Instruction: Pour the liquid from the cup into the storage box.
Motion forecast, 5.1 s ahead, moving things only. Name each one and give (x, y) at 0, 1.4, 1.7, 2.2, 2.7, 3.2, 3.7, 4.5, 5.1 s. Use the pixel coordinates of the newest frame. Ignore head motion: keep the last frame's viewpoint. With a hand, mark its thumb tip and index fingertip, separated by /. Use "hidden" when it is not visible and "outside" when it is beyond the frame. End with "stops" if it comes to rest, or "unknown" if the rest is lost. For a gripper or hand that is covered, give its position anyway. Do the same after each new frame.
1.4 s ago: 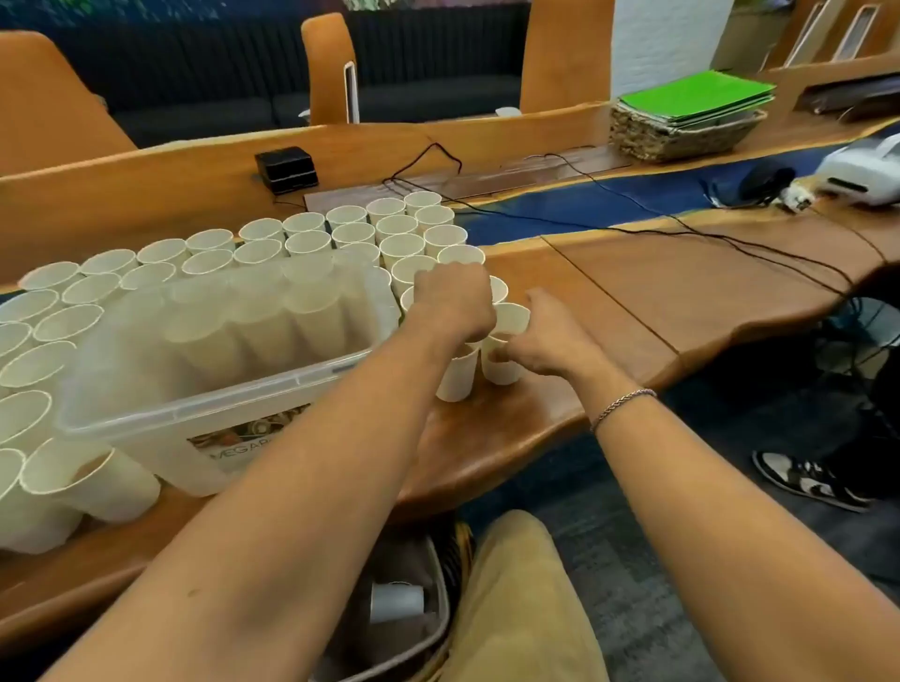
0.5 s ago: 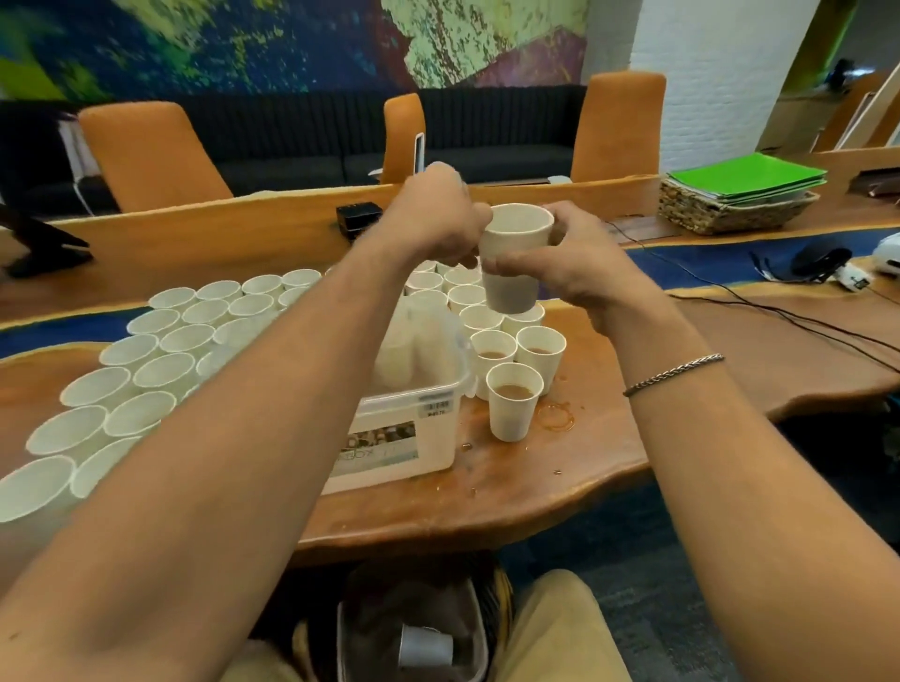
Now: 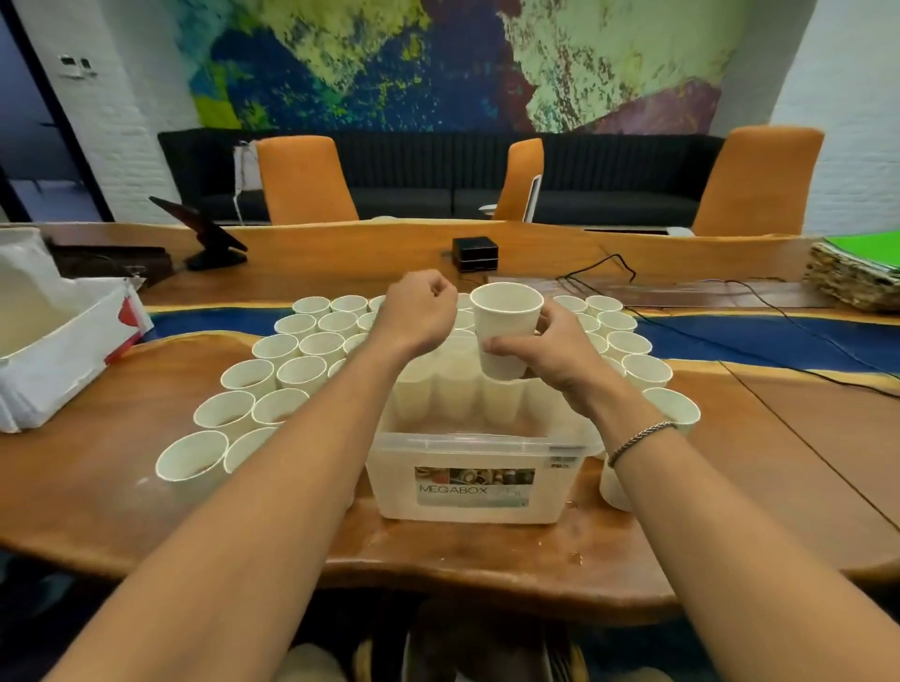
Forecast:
white paper cup: (505, 329) (493, 362) (496, 359) (497, 357) (496, 358) (494, 358) (494, 359) (497, 356) (500, 338)
left hand: (451, 287)/(459, 304) (430, 328)/(432, 346) (430, 330)/(427, 363) (432, 332)/(427, 365) (431, 329)/(429, 347) (430, 331)/(432, 344) (430, 331)/(433, 342) (431, 330)/(432, 344) (432, 333)/(434, 335)
right hand: (482, 342)/(507, 297) (497, 394)/(495, 342) (497, 390)/(497, 337) (498, 385)/(496, 333) (498, 385)/(495, 330) (502, 385)/(494, 332) (503, 385)/(494, 329) (512, 376)/(496, 322) (514, 369)/(497, 312)

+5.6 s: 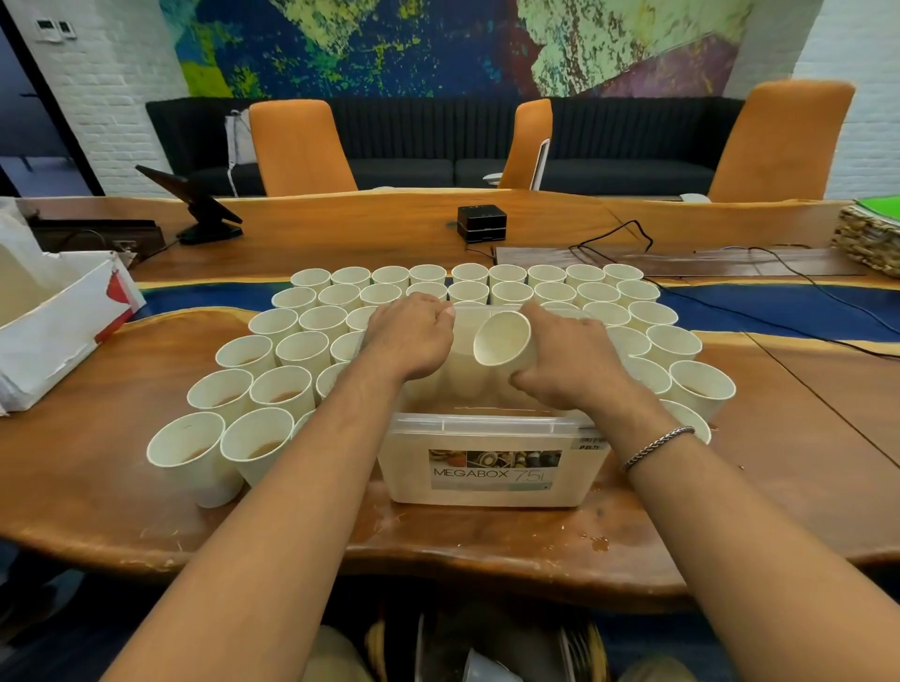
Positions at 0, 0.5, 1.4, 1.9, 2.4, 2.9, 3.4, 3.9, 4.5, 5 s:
white paper cup: (506, 340) (606, 268) (757, 452) stops
white paper cup: (699, 391) (699, 391) (699, 391) (699, 391) (714, 386) (726, 287) (573, 246) (518, 317) stops
left hand: (446, 301)/(447, 307) (565, 236)/(573, 262) (708, 347)/(690, 352) (681, 346)/(681, 333) (687, 344)/(682, 334) (692, 244)/(691, 260) (530, 179)/(531, 204) (446, 299)/(453, 316) (444, 295)/(442, 325) (446, 286)/(447, 325)
right hand: (517, 372)/(516, 320) (554, 295)/(609, 235) (729, 472)/(764, 413) (725, 358)/(731, 386) (750, 372)/(746, 380) (771, 253)/(772, 268) (539, 261)/(573, 211) (497, 342)/(514, 287) (508, 360)/(514, 311) (513, 362)/(519, 303)

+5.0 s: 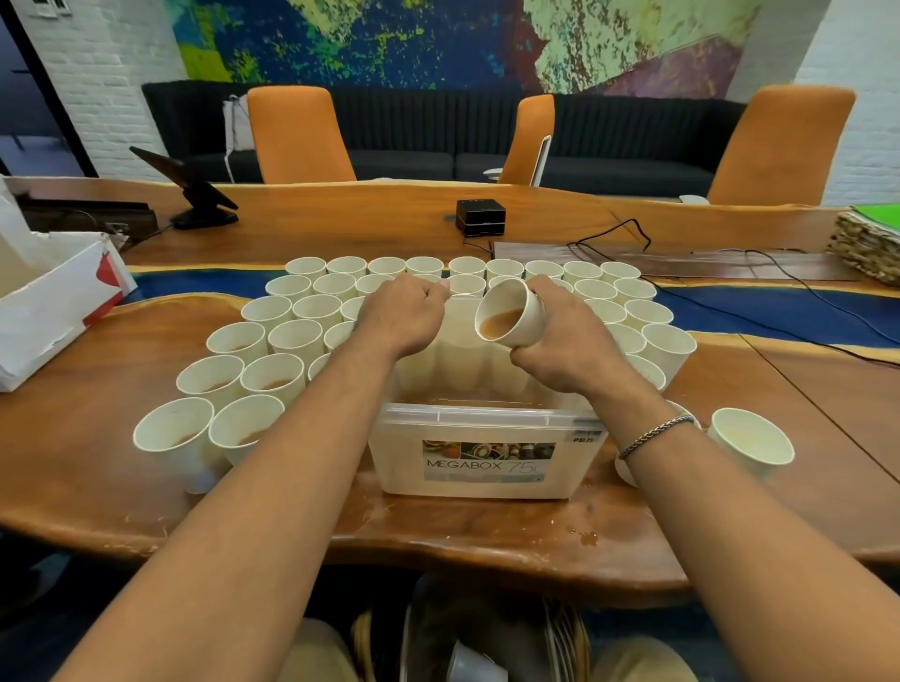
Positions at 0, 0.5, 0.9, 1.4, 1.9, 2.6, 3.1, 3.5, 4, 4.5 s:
left hand: (442, 277)/(442, 316) (441, 274)/(437, 312) (440, 275)/(439, 309) (440, 276)/(436, 316) (442, 280)/(426, 324) stops
right hand: (507, 355)/(515, 296) (512, 351)/(516, 290) (518, 351)/(518, 288) (521, 348)/(516, 289) (520, 349)/(517, 286) (523, 347)/(518, 285) (523, 347)/(516, 282) (528, 343)/(516, 278) (531, 336)/(514, 270) (530, 338)/(513, 271)

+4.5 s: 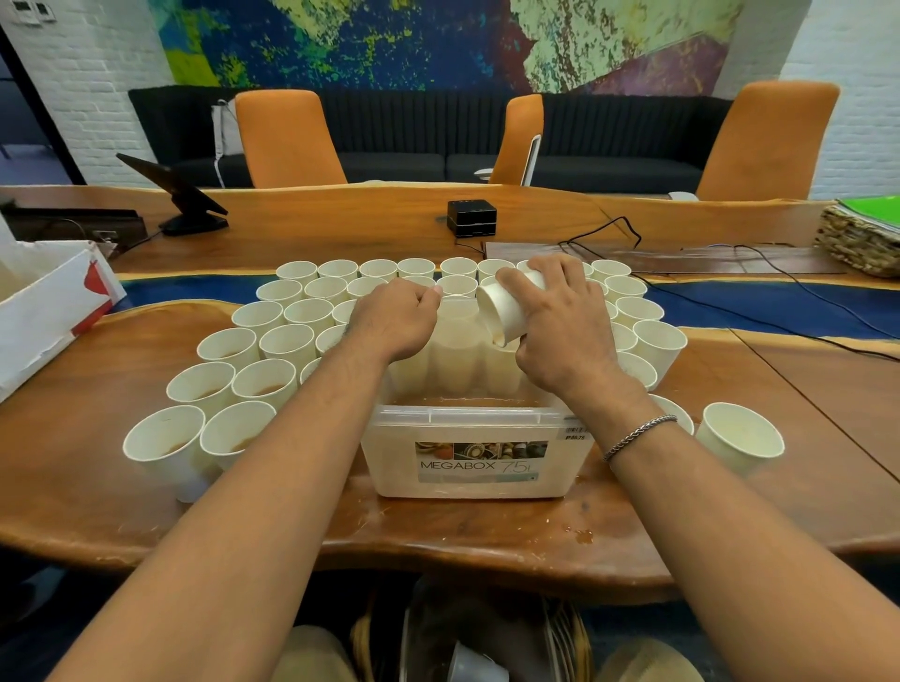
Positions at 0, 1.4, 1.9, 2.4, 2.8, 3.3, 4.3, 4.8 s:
white paper cup: (508, 307) (813, 354) (769, 424) (730, 420) stops
white paper cup: (664, 425) (664, 425) (664, 425) (664, 425) (657, 441) (679, 427) (532, 289) (492, 324)
left hand: (432, 284)/(415, 324) (737, 291)/(737, 296) (709, 350)/(701, 367) (651, 366)/(645, 358) (630, 381)/(625, 357) (637, 372)/(635, 354) (484, 223)/(488, 253) (416, 316)/(449, 300)
right hand: (522, 337)/(503, 271) (736, 351)/(772, 302) (702, 437)/(744, 366) (677, 450)/(693, 355) (629, 450)/(645, 384) (646, 426)/(675, 388) (498, 297)/(531, 251) (480, 358)/(495, 309)

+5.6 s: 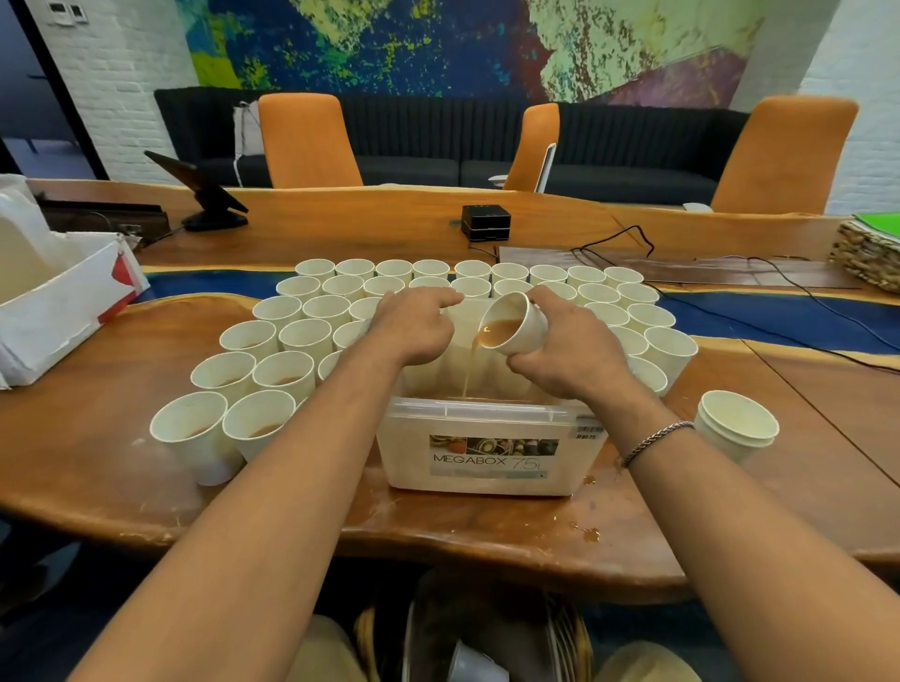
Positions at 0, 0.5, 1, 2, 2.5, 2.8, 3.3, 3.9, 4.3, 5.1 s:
white paper cup: (512, 325) (513, 323) (514, 320) (515, 321) (515, 321) (515, 321) (516, 322) (517, 322) (519, 319) (522, 295)
right hand: (511, 355)/(519, 304) (515, 352)/(519, 298) (516, 350)/(520, 291) (522, 348)/(522, 287) (521, 348)/(520, 287) (522, 346)/(521, 285) (527, 346)/(520, 283) (530, 343)/(520, 278) (531, 342)/(519, 279) (533, 328)/(518, 262)

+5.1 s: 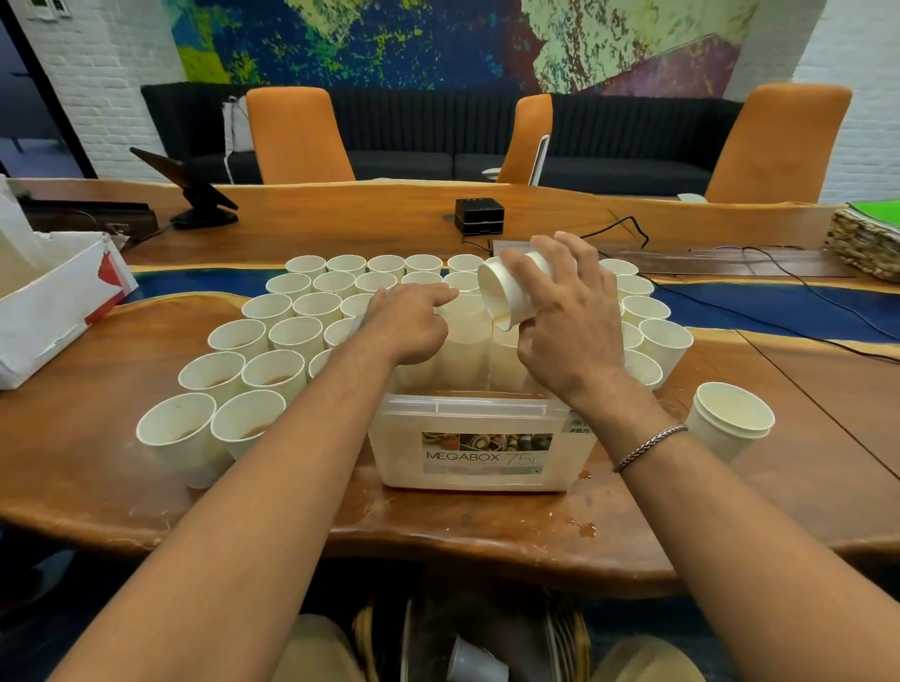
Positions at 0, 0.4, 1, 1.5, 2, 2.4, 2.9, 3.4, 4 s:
white paper cup: (513, 288) (501, 307) (743, 310) (780, 362) (746, 403) stops
white paper cup: (641, 370) (641, 370) (641, 370) (641, 370) (641, 370) (637, 386) (657, 370) (669, 258) (528, 301)
left hand: (423, 317)/(456, 286) (427, 317)/(457, 286) (592, 260)/(602, 251) (763, 325)/(745, 328) (640, 323)/(634, 321) (612, 345)/(601, 329) (630, 341)/(619, 320) (635, 202)/(633, 217) (458, 271)/(464, 291)
right hand: (525, 323)/(509, 255) (495, 339)/(508, 289) (700, 316)/(750, 259) (735, 374)/(792, 331) (649, 372)/(684, 323) (612, 376)/(642, 349) (639, 359)/(660, 313) (637, 226)/(692, 176) (498, 307)/(526, 265)

